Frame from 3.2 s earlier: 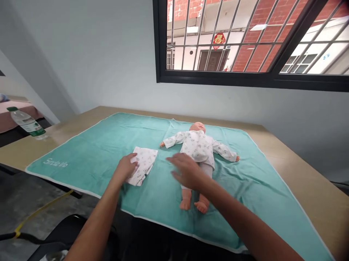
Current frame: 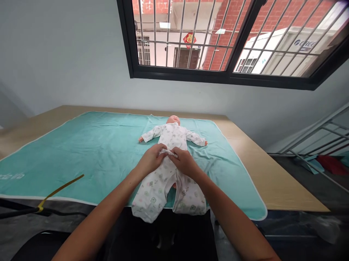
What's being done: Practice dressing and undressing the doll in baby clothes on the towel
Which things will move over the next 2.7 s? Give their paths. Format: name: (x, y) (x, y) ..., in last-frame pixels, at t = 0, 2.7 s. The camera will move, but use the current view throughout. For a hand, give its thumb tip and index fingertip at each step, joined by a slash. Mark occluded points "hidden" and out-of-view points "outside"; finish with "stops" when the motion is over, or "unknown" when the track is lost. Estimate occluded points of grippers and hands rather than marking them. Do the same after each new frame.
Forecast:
white patterned baby pants: (170, 181) (178, 182)
right hand: (170, 155)/(171, 157) (166, 155)/(165, 152)

